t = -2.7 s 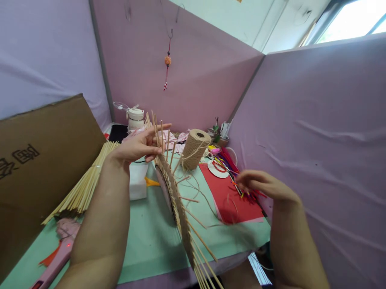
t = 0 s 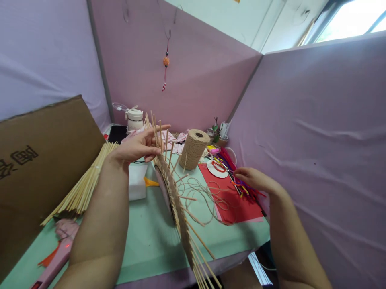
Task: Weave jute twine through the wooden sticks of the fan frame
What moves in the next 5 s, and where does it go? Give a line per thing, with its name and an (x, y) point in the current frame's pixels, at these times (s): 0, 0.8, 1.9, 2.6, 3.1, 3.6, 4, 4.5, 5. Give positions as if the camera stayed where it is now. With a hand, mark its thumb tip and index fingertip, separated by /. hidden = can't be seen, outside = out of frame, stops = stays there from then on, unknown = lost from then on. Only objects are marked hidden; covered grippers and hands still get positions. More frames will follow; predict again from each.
fan frame of wooden sticks with woven jute band: (173, 197) (174, 194) (174, 196) (175, 196) (174, 192) (178, 191) (179, 186) (179, 178) (180, 170)
loose strand of jute twine: (208, 197) (202, 175) (206, 186) (207, 183) (211, 172) (200, 169) (185, 165) (184, 164) (185, 159)
left hand: (163, 152)/(169, 126) (162, 152)/(169, 126) (164, 152)/(169, 126) (164, 152)/(170, 127) (164, 152)/(170, 128) (169, 151)/(174, 128) (170, 152)/(175, 128) (173, 143)/(177, 131) (169, 138)/(162, 120)
right hand: (234, 173)/(233, 177) (195, 124)/(196, 126) (210, 151)/(212, 145) (204, 142)/(207, 142) (231, 111)/(238, 107) unknown

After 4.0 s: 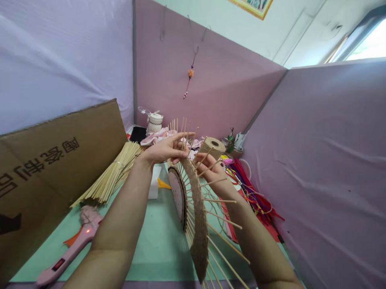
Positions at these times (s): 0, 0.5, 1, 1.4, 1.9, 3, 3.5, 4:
fan frame of wooden sticks with woven jute band: (194, 191) (194, 183) (196, 175) (196, 176) (196, 177) (200, 176) (199, 174) (195, 166)
loose strand of jute twine: (202, 170) (201, 170) (202, 165) (204, 165) (205, 166) (222, 147) (218, 177) (213, 178)
left hand: (189, 156)/(195, 134) (192, 148)/(196, 137) (189, 142)/(184, 125) (191, 151)/(195, 134) (193, 152)/(200, 147) (196, 152)/(202, 145) (195, 152)/(200, 145) (192, 140)/(192, 143)
right hand: (197, 162)/(196, 157) (197, 163)/(195, 162) (195, 158)/(192, 156) (197, 159)/(195, 158) (200, 161)/(198, 160) (225, 137)/(223, 141) (218, 174)/(217, 177) (209, 175)/(207, 177)

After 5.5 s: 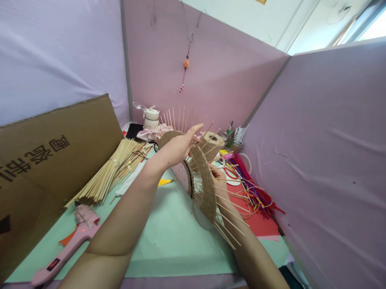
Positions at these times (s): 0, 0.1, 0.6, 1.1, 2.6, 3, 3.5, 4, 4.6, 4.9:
loose strand of jute twine: (211, 170) (211, 170) (218, 162) (226, 143) (212, 177) (212, 177) (214, 175) (235, 168) (237, 170) (236, 174)
left hand: (192, 146)/(203, 126) (193, 146)/(204, 127) (196, 144)/(197, 136) (194, 144)/(197, 136) (192, 146)/(195, 147) (193, 154)/(207, 139) (199, 153)/(210, 142) stops
right hand: (203, 167)/(200, 165) (205, 167)/(201, 165) (218, 161)/(217, 163) (228, 137)/(225, 140) (202, 178)/(203, 181) (202, 178)/(203, 181) (207, 174)/(208, 179) (240, 163)/(239, 168) (241, 169)/(240, 171) (241, 174)/(240, 175)

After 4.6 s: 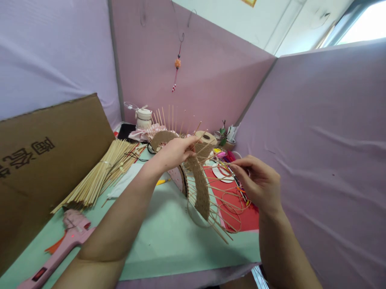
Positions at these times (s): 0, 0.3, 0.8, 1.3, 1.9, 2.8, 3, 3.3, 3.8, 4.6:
loose strand of jute twine: (228, 167) (227, 171) (208, 186) (208, 185) (208, 183) (237, 199) (237, 201) (214, 201) (208, 201) (210, 198)
left hand: (192, 153)/(203, 142) (192, 153)/(201, 143) (192, 154)/(200, 144) (200, 157)/(199, 150) (197, 170)/(205, 171) (199, 168)/(202, 171) (200, 168)/(202, 171) (200, 168)/(203, 171) (204, 170)/(212, 156) (207, 181)/(212, 178)
right hand: (232, 166)/(231, 169) (232, 172)/(231, 172) (201, 186)/(200, 187) (200, 184)/(202, 182) (204, 183)/(204, 180) (245, 202)/(242, 202) (243, 203)/(242, 207) (213, 197)/(218, 206) (204, 195)/(199, 192) (211, 193)/(205, 191)

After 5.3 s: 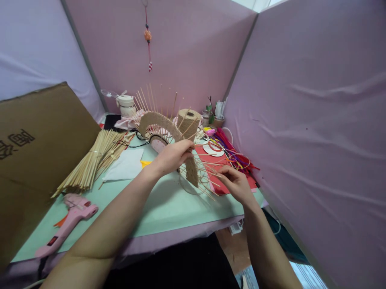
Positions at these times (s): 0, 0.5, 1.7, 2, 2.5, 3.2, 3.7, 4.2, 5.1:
fan frame of wooden sticks with woven jute band: (175, 138) (176, 139) (176, 139) (176, 138) (170, 135) (170, 137) (168, 136) (165, 134) (163, 133)
loose strand of jute twine: (212, 175) (217, 181) (199, 176) (199, 176) (204, 173) (213, 187) (195, 181) (196, 182) (198, 183)
left hand: (192, 153)/(194, 150) (192, 154)/(194, 150) (197, 166)/(202, 149) (196, 165)/(199, 160) (186, 156)/(186, 151) (185, 154)/(187, 151) (186, 156)/(186, 153) (186, 151)/(183, 146) (183, 147)/(179, 142)
right hand: (217, 174)/(218, 176) (224, 183)/(223, 186) (195, 173)/(191, 173) (195, 171)/(192, 171) (205, 169)/(204, 170) (223, 194)/(219, 195) (195, 175)/(201, 183) (202, 174)/(204, 180) (217, 183)/(213, 179)

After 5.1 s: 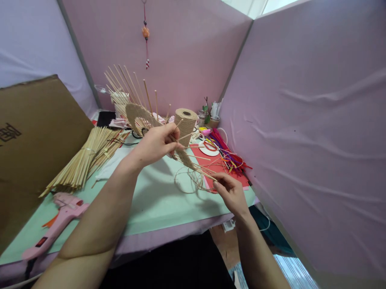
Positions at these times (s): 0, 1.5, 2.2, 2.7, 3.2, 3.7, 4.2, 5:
fan frame of wooden sticks with woven jute band: (161, 132) (159, 131) (163, 123) (161, 114) (167, 127) (168, 127) (168, 128) (165, 130)
loose strand of jute twine: (194, 181) (187, 181) (188, 181) (186, 183) stops
left hand: (181, 146)/(177, 141) (178, 146)/(174, 141) (182, 126)/(179, 131) (189, 121)/(187, 123) (183, 148)/(187, 137) (192, 168)/(201, 154) (190, 168)/(192, 151) (184, 164)/(193, 157)
right hand: (213, 181)/(209, 177) (192, 172)/(194, 178) (196, 167)/(195, 170) (196, 158)/(194, 160) (195, 159)/(195, 162) (197, 159)/(196, 161) (196, 160)/(196, 162) (192, 181)/(191, 184)

